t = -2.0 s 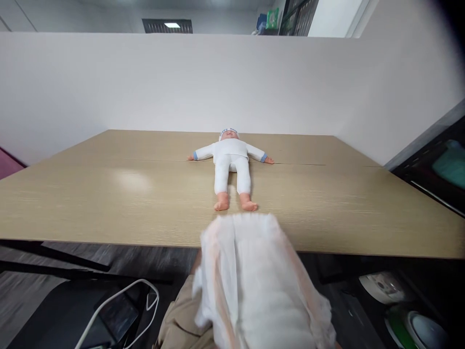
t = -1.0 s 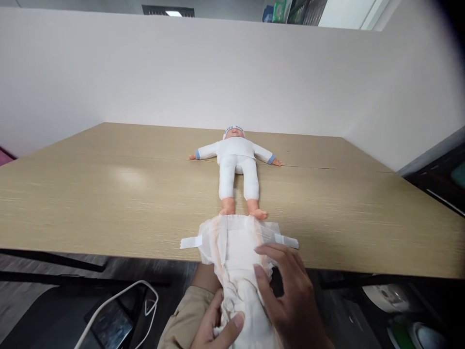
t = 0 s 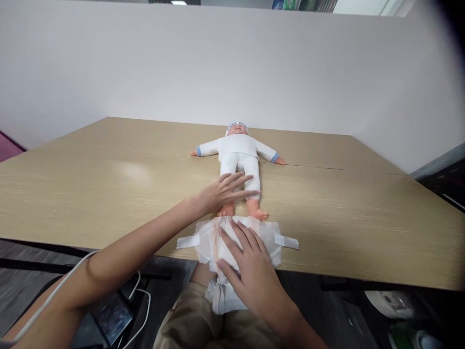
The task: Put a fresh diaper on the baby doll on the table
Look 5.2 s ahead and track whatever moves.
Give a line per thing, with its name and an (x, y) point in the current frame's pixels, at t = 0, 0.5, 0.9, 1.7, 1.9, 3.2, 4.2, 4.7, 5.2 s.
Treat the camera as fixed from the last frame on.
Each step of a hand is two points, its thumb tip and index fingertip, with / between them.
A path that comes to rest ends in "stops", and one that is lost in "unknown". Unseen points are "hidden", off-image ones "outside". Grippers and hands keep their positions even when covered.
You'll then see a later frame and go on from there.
baby doll in white outfit: (239, 155) (238, 154) (241, 148) (237, 141) (238, 143) (235, 155) (235, 152) (235, 152) (236, 166)
white disposable diaper: (234, 269) (234, 261) (236, 249) (233, 189) (233, 183) (234, 179) (237, 171) (236, 158) (236, 173)
left hand: (221, 199)/(255, 191) (251, 197)/(262, 190) (258, 152)/(260, 136) (251, 137)/(252, 125) (252, 143)/(253, 130) (204, 191)/(223, 186) (222, 163)/(221, 169) (225, 140)/(222, 144) (225, 150)/(221, 154)
right hand: (222, 260)/(219, 229) (223, 258)/(219, 225) (223, 224)/(219, 203) unknown

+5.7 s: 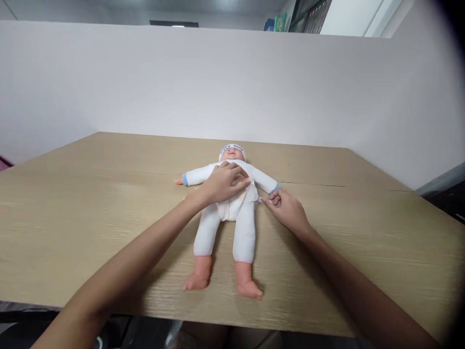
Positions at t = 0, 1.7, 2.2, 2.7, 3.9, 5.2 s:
left hand: (250, 182)/(247, 180) (197, 202)/(195, 194) unknown
right hand: (264, 199)/(272, 201) (245, 193)/(239, 182) (215, 185)/(218, 178) (216, 182)/(224, 171) (215, 174)/(218, 169) (231, 175)/(234, 182)

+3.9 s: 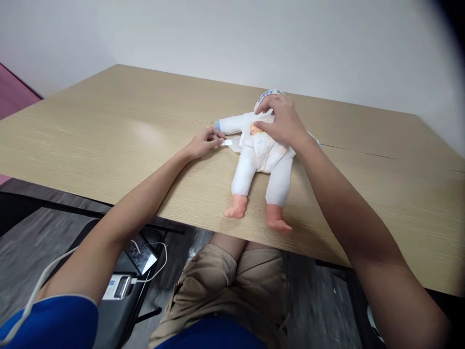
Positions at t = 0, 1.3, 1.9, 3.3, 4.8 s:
left hand: (225, 143)/(224, 139) (260, 116)/(262, 113) (258, 120)/(259, 116) (261, 165)/(250, 162) (255, 163)/(248, 157)
right hand: (252, 119)/(256, 114) (272, 121)/(273, 130) (264, 124)/(269, 133) (268, 173)/(270, 169) (268, 165)/(275, 163)

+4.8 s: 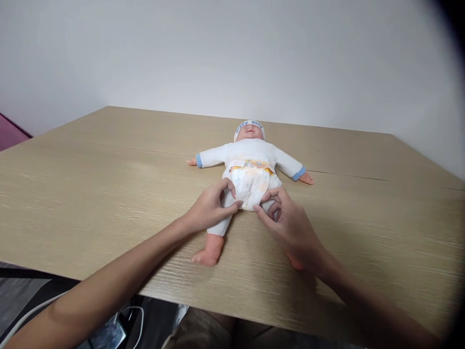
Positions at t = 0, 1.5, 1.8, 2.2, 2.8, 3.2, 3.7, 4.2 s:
left hand: (240, 204)/(233, 197) (242, 194)/(243, 186) (243, 199)/(241, 194) (243, 197)/(243, 196) (242, 195)/(242, 194) (242, 195)/(242, 194) (240, 190)/(233, 190) (238, 191)/(229, 187)
right hand: (256, 207)/(264, 203) (263, 203)/(271, 201) (261, 203)/(266, 207) (260, 202)/(265, 207) (263, 202)/(267, 208) (262, 200)/(267, 208) (264, 198)/(267, 204) (266, 198)/(270, 200)

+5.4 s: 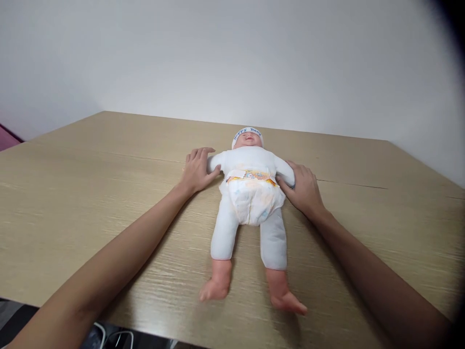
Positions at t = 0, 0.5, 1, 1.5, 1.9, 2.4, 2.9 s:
baby doll in white outfit: (249, 180) (250, 182) (323, 325) hidden hidden hidden hidden
white disposable diaper: (251, 198) (252, 200) outside hidden hidden hidden hidden
left hand: (221, 167)/(215, 154) (224, 171)/(216, 160) (227, 283)/(202, 250) unknown
right hand: (279, 177)/(285, 162) (278, 178)/(280, 172) (330, 235)/(319, 210) outside outside outside outside

